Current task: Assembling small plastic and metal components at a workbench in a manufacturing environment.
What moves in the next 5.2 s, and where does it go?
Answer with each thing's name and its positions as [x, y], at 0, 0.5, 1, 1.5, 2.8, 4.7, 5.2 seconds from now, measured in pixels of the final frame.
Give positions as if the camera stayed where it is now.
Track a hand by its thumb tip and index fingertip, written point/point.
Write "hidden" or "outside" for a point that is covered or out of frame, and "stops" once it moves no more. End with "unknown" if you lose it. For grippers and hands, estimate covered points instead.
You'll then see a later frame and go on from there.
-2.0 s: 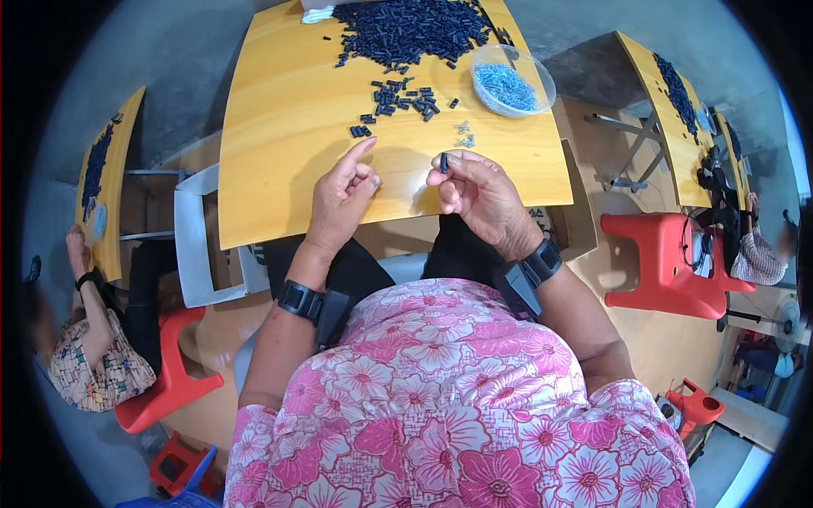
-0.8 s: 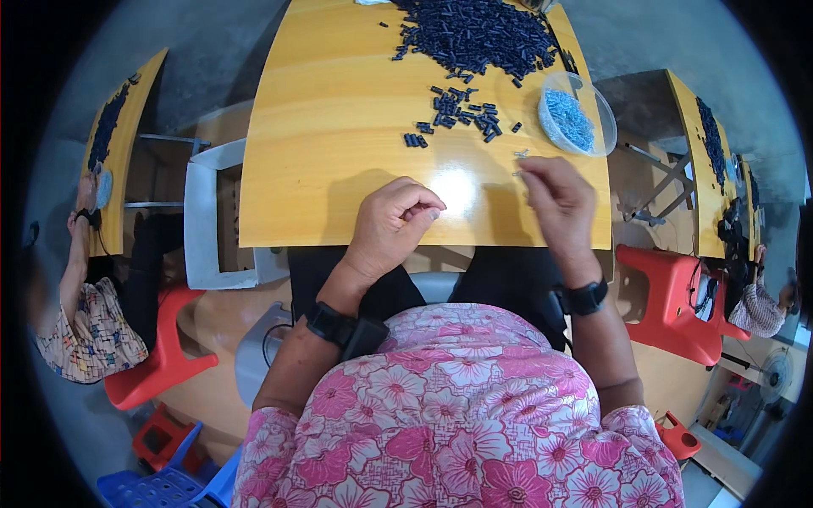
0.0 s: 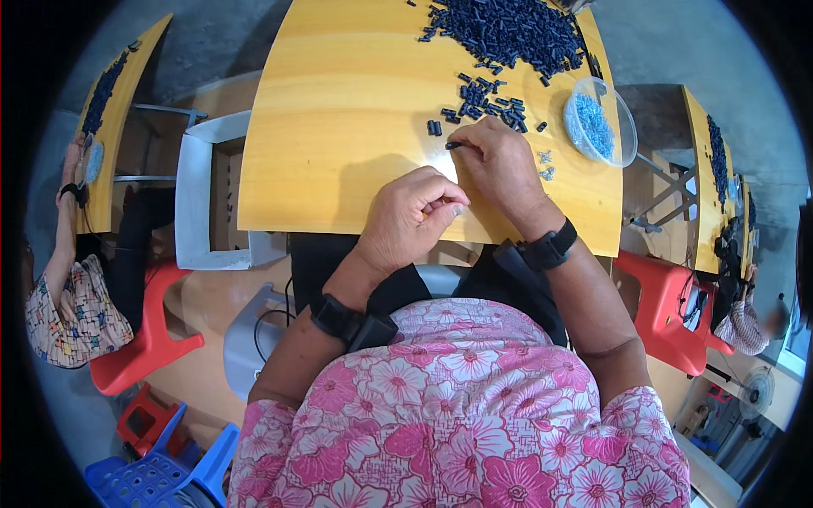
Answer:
dark blue plastic tube: [453, 145] [465, 170] [461, 178] [464, 180] [460, 186] hidden [461, 182]
left hand: [453, 207]/[456, 203] [447, 181]/[448, 163] [449, 182]/[444, 176] [449, 186]/[448, 180] [449, 191]/[449, 186] unknown
right hand: [467, 147]/[458, 142] [471, 171]/[469, 163] [462, 179]/[465, 173] [464, 181]/[459, 168] [548, 205]/[551, 198] [547, 199]/[550, 198] [548, 194]/[550, 189]

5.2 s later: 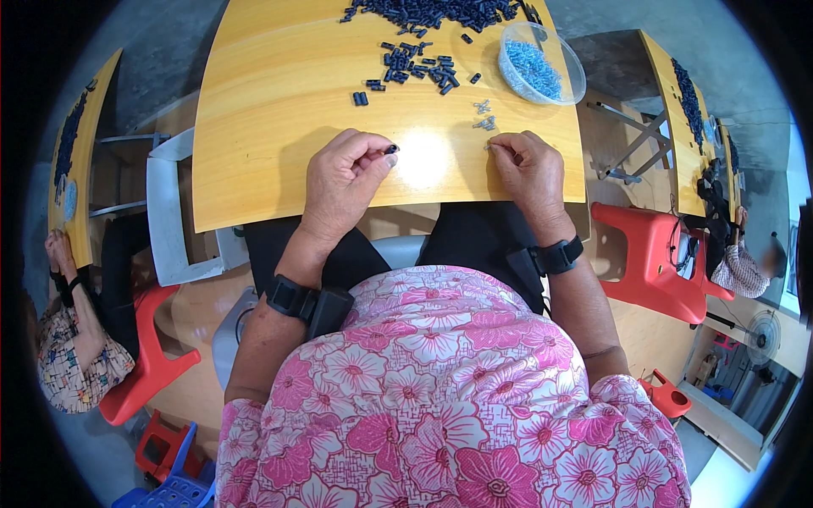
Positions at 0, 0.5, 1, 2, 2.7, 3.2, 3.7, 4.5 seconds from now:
small metal spring: [486, 146] [486, 145] [489, 144] [403, 146] [404, 148] hidden hidden hidden
right hand: [497, 148]/[499, 143] [498, 150]/[497, 145] [497, 148]/[498, 144] [415, 154]/[411, 142] [415, 156]/[404, 138] [403, 162]/[390, 151] [421, 164]/[413, 149] [455, 67]/[449, 68]

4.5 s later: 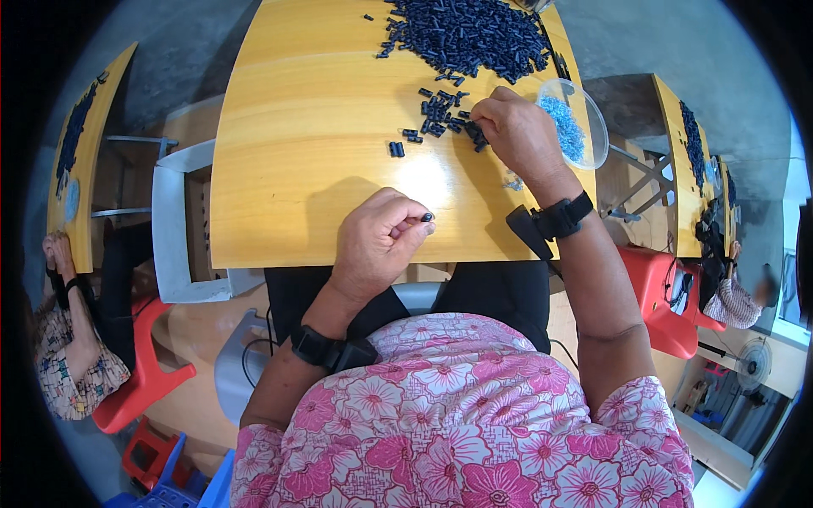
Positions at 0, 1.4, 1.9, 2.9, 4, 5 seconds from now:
dark blue plastic tube: [427, 217] [420, 202] [419, 203] [417, 198] [429, 205] [430, 205]
small dark blue plastic cap: [471, 119] [431, 207] hidden hidden [442, 195] [435, 198]
left hand: [426, 225]/[424, 221] [420, 210]/[420, 202] [420, 212]/[419, 205] [415, 208]/[414, 202] [428, 214]/[422, 206] [427, 218]/[421, 210]
right hand: [487, 119]/[480, 119] [436, 215]/[435, 213] [422, 222]/[421, 220] [431, 207]/[426, 202] [447, 194]/[439, 186] [442, 198]/[432, 192]

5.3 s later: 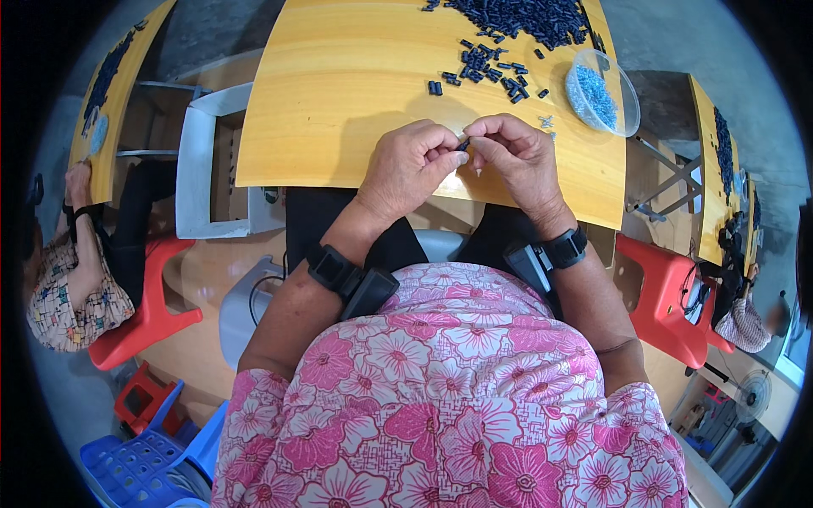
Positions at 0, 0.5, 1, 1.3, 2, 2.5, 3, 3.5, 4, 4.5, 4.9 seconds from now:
left hand: [458, 157]/[451, 150] [455, 156]/[450, 150] [456, 157]/[449, 152] [457, 157]/[451, 150] [457, 157]/[454, 152] [455, 154]/[451, 150] [455, 153]/[452, 148] [457, 155]/[455, 149] [460, 157]/[465, 142] [472, 167]/[467, 133] [474, 175]/[465, 142]
right hand: [475, 143]/[467, 135] [475, 146]/[469, 137] [476, 146]/[469, 136] [480, 140]/[473, 131] [475, 145]/[469, 134] [472, 149]/[465, 139] [476, 144]/[465, 130] [469, 134]/[464, 164] [468, 143]/[457, 159] [466, 157]/[452, 151] [463, 167]/[455, 157]

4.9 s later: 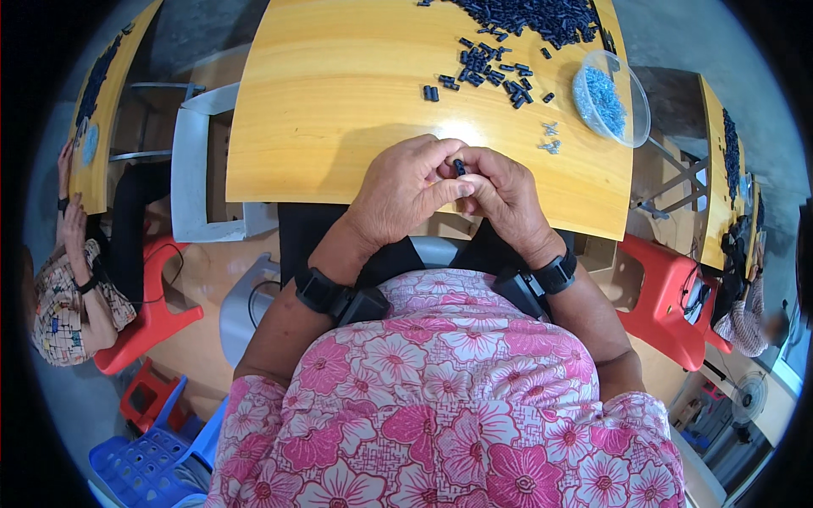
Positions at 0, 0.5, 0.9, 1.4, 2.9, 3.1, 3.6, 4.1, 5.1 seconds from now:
dark blue plastic tube: [459, 168] [457, 172] [458, 173] [456, 175] [640, 200] hidden hidden hidden hidden
dark blue plastic tube: [434, 94] [434, 94] [434, 94] [434, 94] [434, 94] [434, 94] [434, 94] [434, 94] [439, 113]
left hand: [471, 186]/[463, 149] [470, 194]/[463, 158] [472, 199]/[466, 154] [470, 195]/[465, 155] [429, 168]/[443, 140] [431, 169]/[447, 141] [439, 184]/[454, 156] [445, 186]/[461, 158] [451, 183]/[455, 173]
right hand: [460, 177]/[452, 165] [457, 181]/[451, 171] [457, 182]/[451, 169] [456, 184]/[450, 173] [642, 207]/[639, 195] [645, 218]/[645, 212] [625, 178]/[624, 170] [535, 103]/[528, 97] [452, 116]/[450, 109]

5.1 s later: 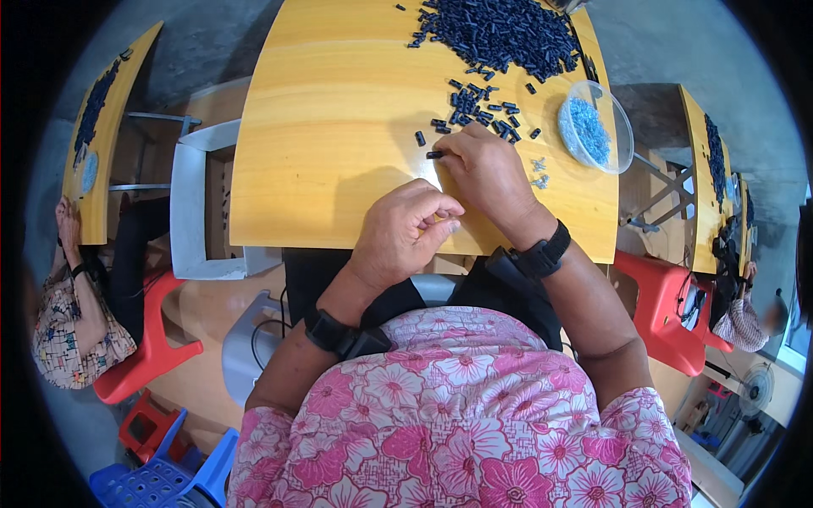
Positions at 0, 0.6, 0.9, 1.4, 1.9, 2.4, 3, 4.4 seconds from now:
dark blue plastic tube: [434, 155] [427, 170] [428, 171] [440, 182] [443, 184] [437, 186] [445, 200] [447, 203]
left hand: [449, 223]/[452, 213] [446, 218]/[446, 216] [446, 218]/[445, 214] [431, 192]/[432, 171] [433, 186]/[429, 180] [431, 189]/[426, 185] [434, 206]/[432, 200] [441, 208]/[438, 202]
right hand: [447, 157]/[444, 150] [441, 171]/[434, 165] [441, 172]/[435, 167] [451, 184]/[454, 176] [455, 186]/[450, 177] [445, 188]/[438, 184] [504, 190]/[503, 183] [538, 195]/[537, 190]

